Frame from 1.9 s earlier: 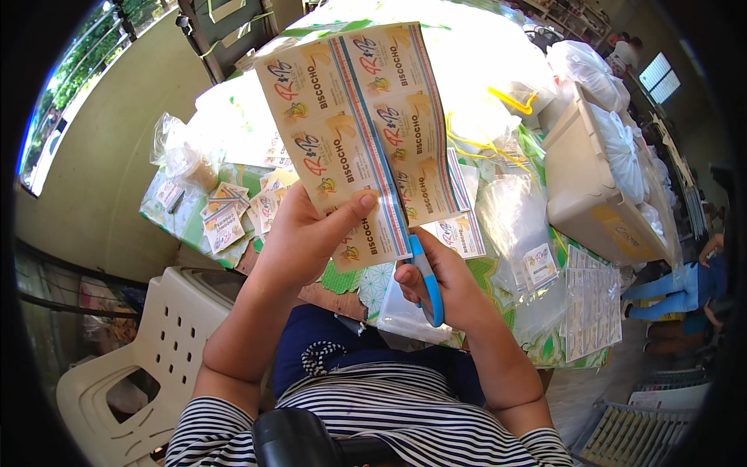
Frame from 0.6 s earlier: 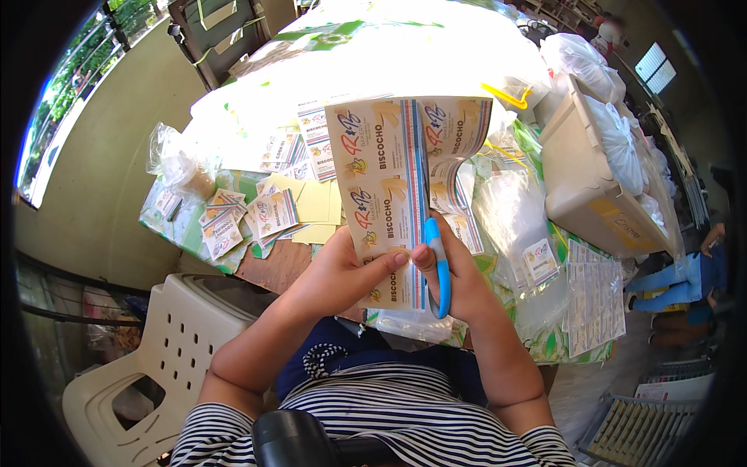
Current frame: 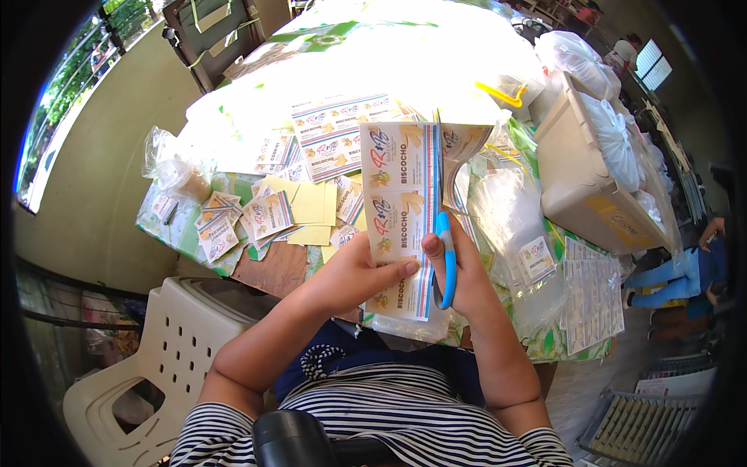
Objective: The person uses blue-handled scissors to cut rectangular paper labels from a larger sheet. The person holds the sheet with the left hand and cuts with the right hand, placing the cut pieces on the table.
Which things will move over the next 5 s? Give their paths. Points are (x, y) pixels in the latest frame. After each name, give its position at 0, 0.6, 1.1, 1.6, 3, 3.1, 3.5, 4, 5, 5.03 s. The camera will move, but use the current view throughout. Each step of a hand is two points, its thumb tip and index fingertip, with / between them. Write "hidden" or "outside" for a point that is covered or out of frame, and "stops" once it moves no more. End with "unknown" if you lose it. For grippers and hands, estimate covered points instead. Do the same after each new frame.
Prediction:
blue-handled scissors: (442, 214) (457, 195) (480, 173) (434, 209) (394, 226) (393, 222) (388, 219) (369, 242) (387, 240) (387, 240)
Biscocho label sheet: (399, 218) (400, 223) (356, 205) (298, 177) (330, 195) (331, 195) (315, 197) (302, 157) (342, 162) (342, 162)
left hand: (416, 268)/(418, 241) (403, 267)/(406, 248) (292, 232)/(300, 208) (250, 211)/(252, 192) (285, 212)/(291, 196) (290, 213)/(295, 197) (294, 210)/(297, 194) (282, 175)/(285, 160) (326, 176)/(333, 162) (326, 174)/(333, 160)
right hand: (427, 232)/(418, 210) (437, 211)/(435, 200) (443, 191)/(454, 170) (414, 239)/(421, 207) (377, 262)/(378, 222) (379, 255)/(378, 218) (373, 246)/(369, 230) (356, 282)/(355, 234) (369, 279)/(370, 225) (369, 277)/(370, 224)

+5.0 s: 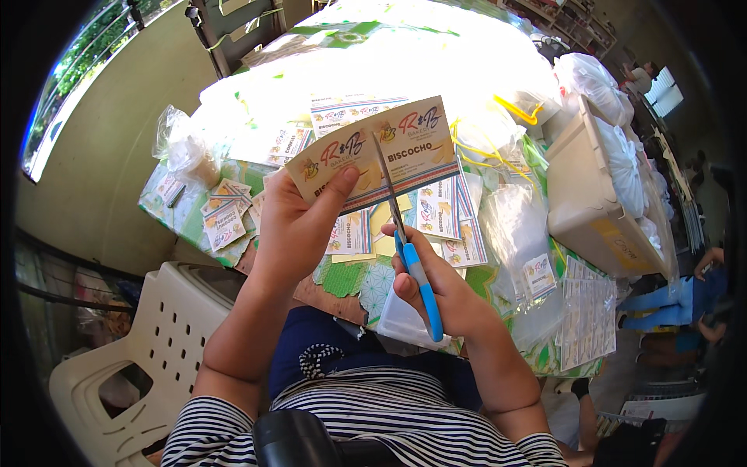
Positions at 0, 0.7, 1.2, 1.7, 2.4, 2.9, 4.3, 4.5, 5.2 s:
blue-handled scissors: (404, 241) (406, 226) (387, 228) (450, 241) (486, 248) (498, 251) (535, 200) (510, 210) (432, 246)
Biscocho label sheet: (368, 158) (363, 184) (332, 181) (332, 204) (332, 204) hidden hidden hidden hidden
Biscocho label strip: (438, 204) (438, 204) (438, 204) (438, 204) (459, 186) (449, 177) (485, 214) (475, 186) (432, 191)
left hand: (352, 168)/(358, 155) (366, 180)/(369, 167) (344, 182)/(342, 168) (416, 193)/(394, 161) (435, 195)/(407, 192) (404, 175)/(398, 168) (379, 207)/(380, 199) (357, 179)/(358, 173) (337, 174)/(337, 169)
right hand: (384, 276)/(386, 223) (383, 262)/(390, 220) (378, 240)/(366, 245) (467, 255)/(421, 245) (488, 265)/(462, 248) (500, 262)/(476, 247) (497, 197)/(507, 187) (491, 224)/(487, 204) (412, 284)/(413, 239)

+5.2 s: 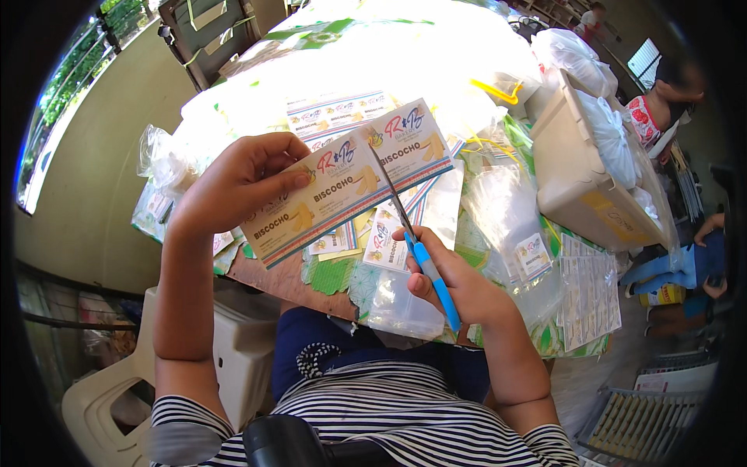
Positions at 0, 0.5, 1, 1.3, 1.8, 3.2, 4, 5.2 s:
blue-handled scissors: (414, 239) (412, 241) (405, 238) (397, 234) (401, 218) (387, 237) (378, 230) (425, 269)
Biscocho label strip: (348, 184) (350, 189) (342, 193) (342, 205) (328, 198) (343, 169) (325, 200) (294, 177)
Biscocho label strip: (389, 237) (389, 237) (389, 237) (389, 237) (389, 237) hidden hidden (388, 220)
left hand: (310, 178)/(310, 173) (315, 182)/(316, 176) (315, 185)/(313, 179) (314, 199)/(317, 191) (278, 207)/(284, 195) (293, 178)/(295, 161) (305, 194)/(308, 178) (419, 147)/(408, 137)
right hand: (396, 280)/(395, 235) (395, 282)/(391, 235) (391, 275)/(394, 249) (381, 269)/(380, 236) (387, 243)/(383, 228) (377, 276)/(369, 233) (360, 259)/(363, 238) (442, 304)/(399, 264)

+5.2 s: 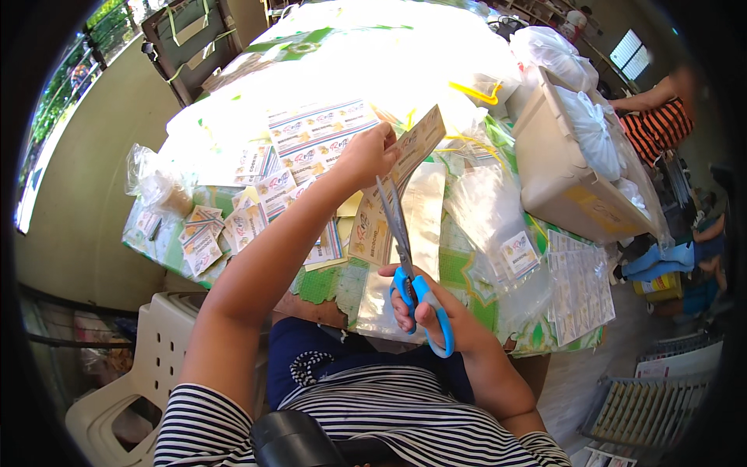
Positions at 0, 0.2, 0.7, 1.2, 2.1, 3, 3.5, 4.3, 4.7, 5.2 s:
blue-handled scissors: (409, 274) (447, 253) (498, 230) (477, 234) (389, 242) (376, 232) (377, 215) (359, 237) stops
Biscocho label strip: (411, 152) (420, 103) (413, 130) (396, 137) (320, 193) (317, 208) (303, 200) (316, 172) (319, 170) (303, 207)
Biscocho label strip: (371, 228) (396, 191) (398, 214) (390, 209) stops
left hand: (399, 153)/(388, 144) (399, 114)/(390, 114) (388, 147)/(385, 144) (362, 135)/(360, 126) (289, 183)/(291, 169) (296, 198)/(299, 184) (256, 209)/(258, 192) (265, 185)/(266, 165) (271, 183)/(272, 164) (283, 204)/(287, 182)
right hand: (426, 308)/(384, 271) (449, 287)/(419, 240) (496, 257)/(473, 212) (464, 256)/(460, 227) (377, 279)/(370, 228) (361, 269)/(359, 233) (365, 236)/(360, 226) (349, 273)/(344, 231) (352, 269)/(347, 236) (345, 265)/(345, 232)

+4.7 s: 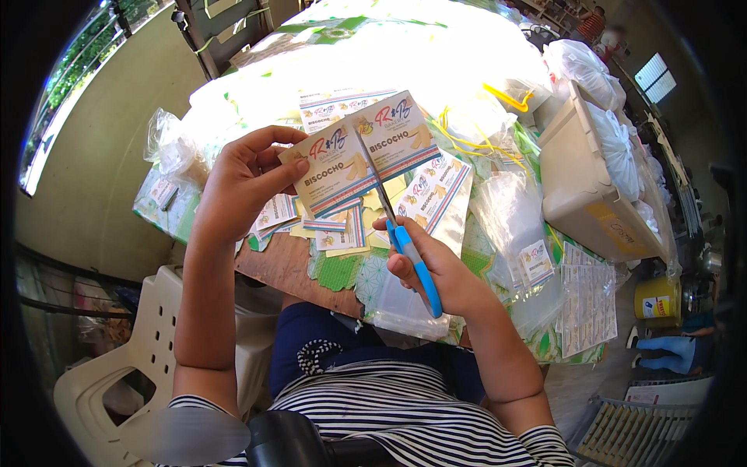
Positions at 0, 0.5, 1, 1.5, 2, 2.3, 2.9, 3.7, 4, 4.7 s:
blue-handled scissors: (394, 224) (391, 223) (383, 217) (464, 217) (488, 238) (443, 255) (431, 239) (429, 238) (427, 237) (420, 213)
Biscocho label strip: (360, 154) (337, 190) (318, 180) (309, 177) (309, 177) hidden hidden hidden hidden hidden
Biscocho label strip: (428, 196) (428, 196) (428, 196) (428, 196) (424, 181) (382, 154) (376, 185) (371, 184) (366, 182) (350, 185)
left hand: (307, 162)/(308, 143) (316, 184)/(321, 163) (302, 175)/(305, 159) (398, 196)/(385, 175) (398, 185)/(392, 177) (328, 159)/(328, 147) (332, 176)/(334, 157) (329, 178)/(335, 160) (328, 175)/(333, 158) (311, 190)/(313, 177)
right hand: (383, 259)/(376, 224) (375, 253)/(374, 220) (377, 234)/(365, 229) (480, 227)/(433, 218) (501, 260)/(461, 239) (434, 291)/(434, 252) (416, 283)/(412, 227) (422, 283)/(408, 228) (414, 276)/(407, 235) (408, 245)/(398, 220)

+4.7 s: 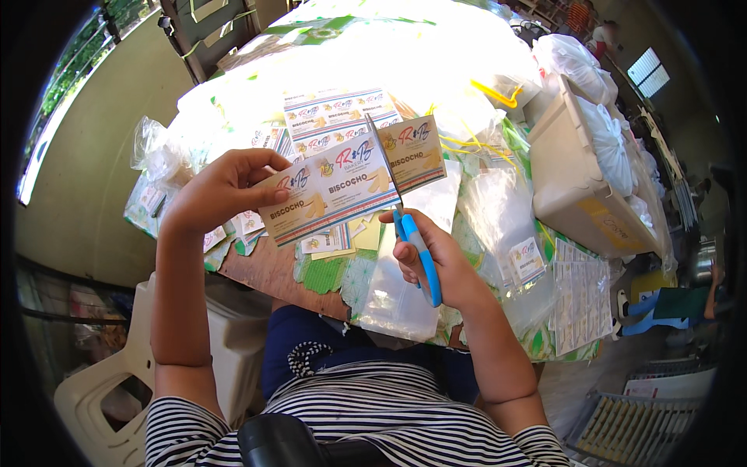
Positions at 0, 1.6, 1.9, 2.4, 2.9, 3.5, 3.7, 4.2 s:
blue-handled scissors: (403, 214) (384, 236) (381, 229) (390, 213) (424, 215) (457, 236) (465, 236) (469, 237)
Biscocho label strip: (327, 189) (323, 200) (314, 196) (319, 172) (325, 208) stops
single Biscocho label: hidden hidden hidden (272, 138) (272, 138) (290, 170) (283, 132) (343, 211)
left hand: (292, 193)/(294, 180) (306, 190)/(308, 176) (306, 192)/(308, 177) (316, 169)/(317, 161) (288, 157)/(272, 159) (285, 181)/(273, 162) (270, 123)/(267, 125) (273, 130)/(261, 132)
right hand: (390, 247)/(381, 222) (369, 275)/(366, 232) (369, 266)/(363, 230) (382, 230)/(368, 219) (432, 227)/(401, 220) (465, 249)/(435, 234) (472, 251)/(442, 236) (478, 254)/(446, 238)

